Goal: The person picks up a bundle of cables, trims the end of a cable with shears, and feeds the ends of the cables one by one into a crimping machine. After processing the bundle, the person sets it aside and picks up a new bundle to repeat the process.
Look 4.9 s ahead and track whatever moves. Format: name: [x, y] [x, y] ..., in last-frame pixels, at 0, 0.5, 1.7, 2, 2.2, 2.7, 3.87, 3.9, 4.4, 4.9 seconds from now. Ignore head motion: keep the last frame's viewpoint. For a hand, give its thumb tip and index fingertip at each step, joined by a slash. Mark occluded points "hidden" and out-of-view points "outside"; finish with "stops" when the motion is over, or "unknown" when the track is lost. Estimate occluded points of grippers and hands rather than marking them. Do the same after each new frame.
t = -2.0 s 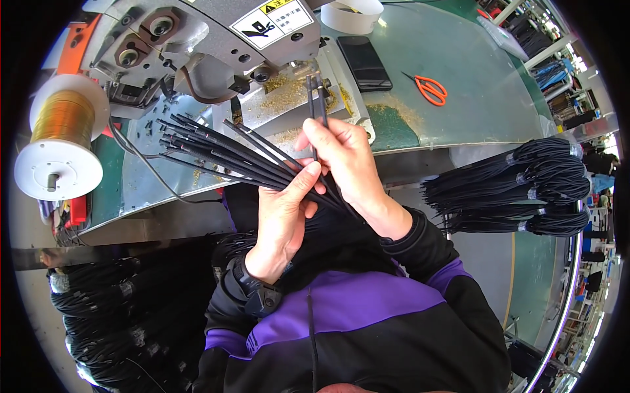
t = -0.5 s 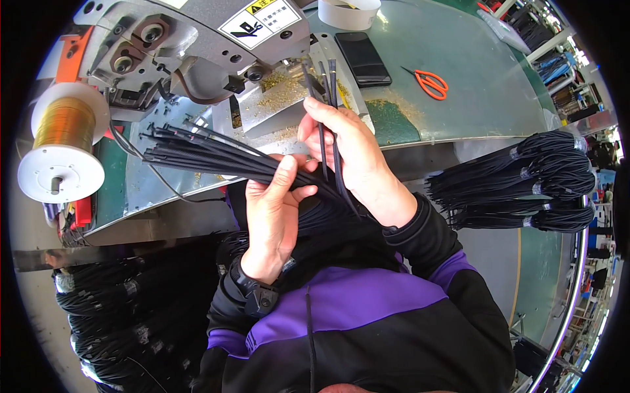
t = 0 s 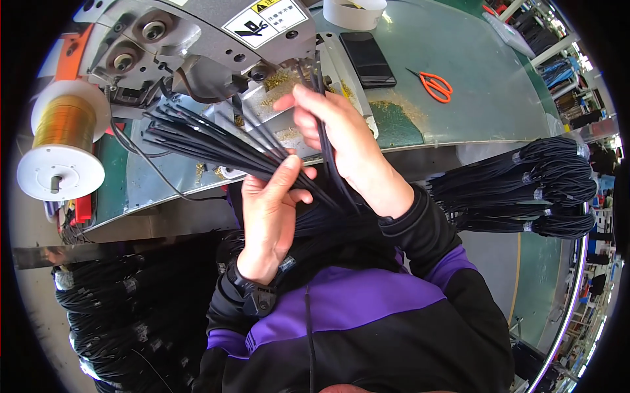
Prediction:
bundle of black cables: [285, 172] [292, 168] [307, 172] [309, 175] [311, 174] [310, 194] [309, 178] [313, 181] [325, 179] [334, 181]
left hand: [289, 162]/[293, 153] [287, 158]/[291, 151] [292, 166]/[293, 158] [273, 167]/[278, 156] [270, 167]/[275, 156] [305, 190]/[311, 188] [284, 168]/[289, 162] [290, 171]/[296, 166] [286, 169]/[293, 165] [299, 173]/[306, 170]
right hand: [296, 90]/[287, 119] [305, 78]/[290, 103] [316, 96]/[307, 126] [313, 92]/[306, 126] [311, 88]/[306, 120] [302, 107]/[292, 127] [306, 88]/[296, 107] [304, 92]/[296, 112] [311, 91]/[300, 111] [312, 111]/[302, 129]

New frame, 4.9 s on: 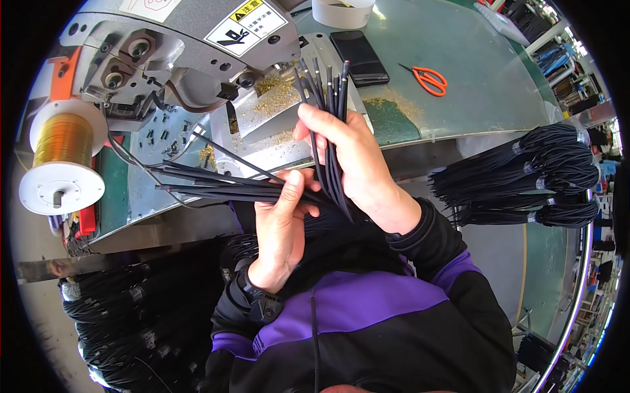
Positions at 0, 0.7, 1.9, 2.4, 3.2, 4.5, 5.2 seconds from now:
left hand: [295, 176]/[301, 172] [301, 178]/[307, 176] [308, 185]/[306, 181] [290, 179]/[291, 174] [281, 173]/[288, 168] [263, 166]/[274, 156] [285, 161]/[287, 152]
right hand: [303, 114]/[295, 132] [302, 114]/[299, 134] [289, 121]/[287, 138] [302, 95]/[291, 115] [300, 94]/[291, 114] [302, 97]/[298, 122] [291, 104]/[285, 125]

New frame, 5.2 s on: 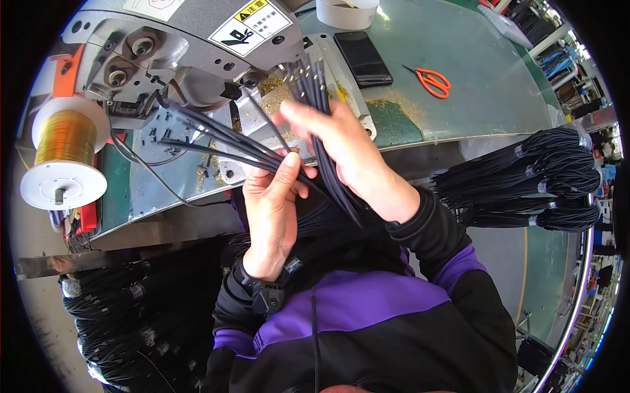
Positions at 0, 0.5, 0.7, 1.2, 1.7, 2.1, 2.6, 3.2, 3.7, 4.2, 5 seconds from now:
left hand: [288, 160]/[290, 151] [270, 157]/[274, 152] [292, 169]/[296, 169] [271, 177]/[283, 175] [264, 167]/[271, 162] [307, 180]/[305, 180] [309, 183]/[309, 178] [272, 174]/[283, 166] [312, 184]/[312, 175] [287, 164]/[289, 157] [292, 165]/[292, 158]
right hand: [295, 103]/[289, 124] [300, 81]/[294, 100] [299, 102]/[294, 120] [316, 104]/[308, 126] [310, 94]/[301, 113] [291, 119]/[288, 134] [318, 103]/[318, 133] [301, 89]/[300, 117] [304, 111]/[299, 127] [301, 85]/[297, 101] [298, 100]/[295, 118]

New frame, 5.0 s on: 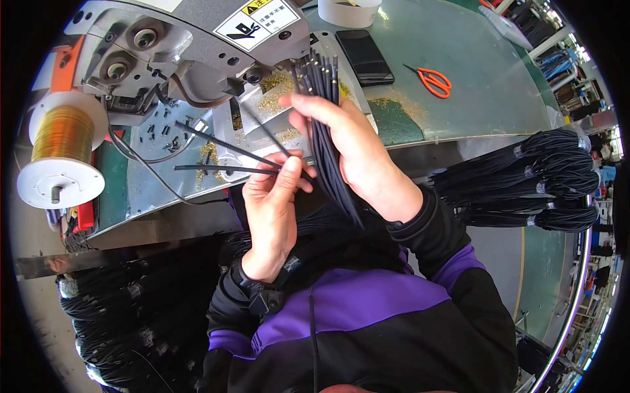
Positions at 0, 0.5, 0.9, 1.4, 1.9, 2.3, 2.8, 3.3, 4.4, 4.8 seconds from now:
bundle of black cables: [329, 172] [329, 170] [341, 174] [335, 170] [327, 163] [413, 106] [430, 198] [362, 209] [350, 222] [291, 262]
bundle of black cables: hidden hidden hidden hidden hidden hidden hidden hidden [393, 236] [452, 235]
left hand: [294, 163]/[294, 156] [282, 159]/[282, 150] [315, 174]/[314, 172] [292, 156]/[291, 147] [277, 157]/[277, 144] [423, 207]/[433, 179] [427, 316]/[428, 263] [319, 231]/[332, 199] [331, 249]/[345, 230] [334, 256]/[343, 239]
right hand: [301, 98]/[297, 116] [312, 82]/[303, 101] [314, 103]/[309, 117] [309, 95]/[305, 113] [309, 83]/[303, 100] [398, 105]/[394, 127] [468, 173]/[462, 172] [401, 223]/[379, 236] [438, 235]/[399, 211] [497, 233]/[483, 197]

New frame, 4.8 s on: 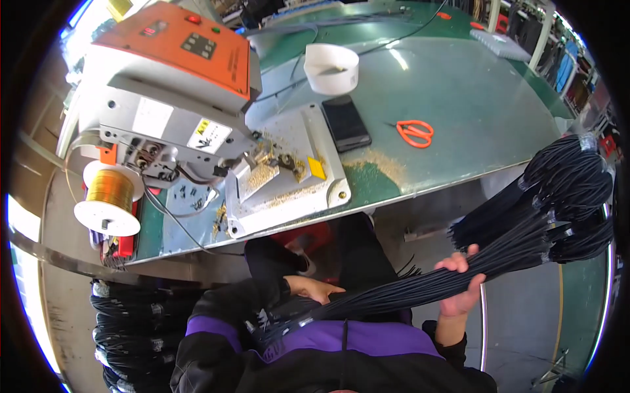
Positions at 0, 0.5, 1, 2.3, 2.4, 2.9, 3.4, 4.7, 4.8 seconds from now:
bundle of black cables: [433, 286] [252, 184] [138, 326] [218, 238] [231, 238] [259, 233] [243, 237] [249, 233] [250, 233]
left hand: [335, 307]/[348, 292] [301, 314]/[297, 290] [187, 371]/[162, 327] [202, 222]/[210, 214] [218, 223]/[227, 214] [267, 218]/[273, 212] [249, 225]/[252, 218] [257, 219]/[260, 213] [257, 219]/[260, 214]
right hand: [484, 279]/[471, 242] [268, 296]/[229, 248] [272, 348]/[254, 338] [272, 292]/[276, 280] [282, 297]/[284, 285] [258, 185]/[270, 201] [255, 171]/[262, 204] [261, 168]/[263, 198] [261, 169]/[264, 198]

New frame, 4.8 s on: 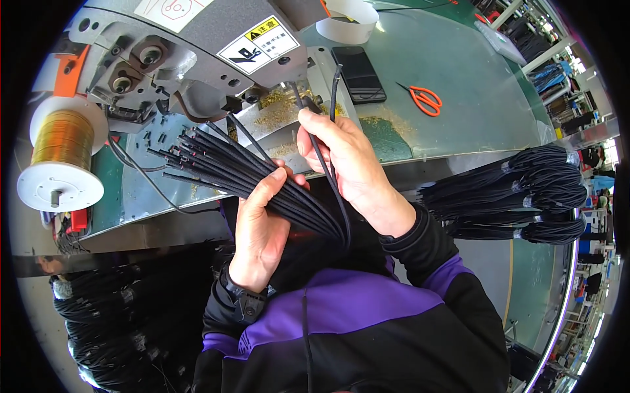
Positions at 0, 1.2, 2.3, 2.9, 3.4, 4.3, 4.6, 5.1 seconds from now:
bundle of black cables: [274, 192] [269, 188] [265, 194] [244, 209] [234, 209] [259, 192] [251, 197] [226, 203]
orange-handled shears: [422, 99] [422, 99] [420, 98] [325, 188] [299, 203] [439, 96] stops
left hand: [279, 173]/[280, 165] [296, 178]/[290, 170] [277, 180]/[273, 171] [261, 195]/[257, 184] [259, 202]/[253, 191] [274, 181]/[271, 173] [253, 178]/[256, 174] [223, 182]/[226, 175]
right hand: [306, 109]/[304, 147] [307, 188]/[317, 181] [434, 97]/[437, 90] [335, 219]/[333, 174] [302, 209]/[325, 187] [315, 192]/[317, 178] [301, 162]/[313, 171] [295, 103]/[295, 138]

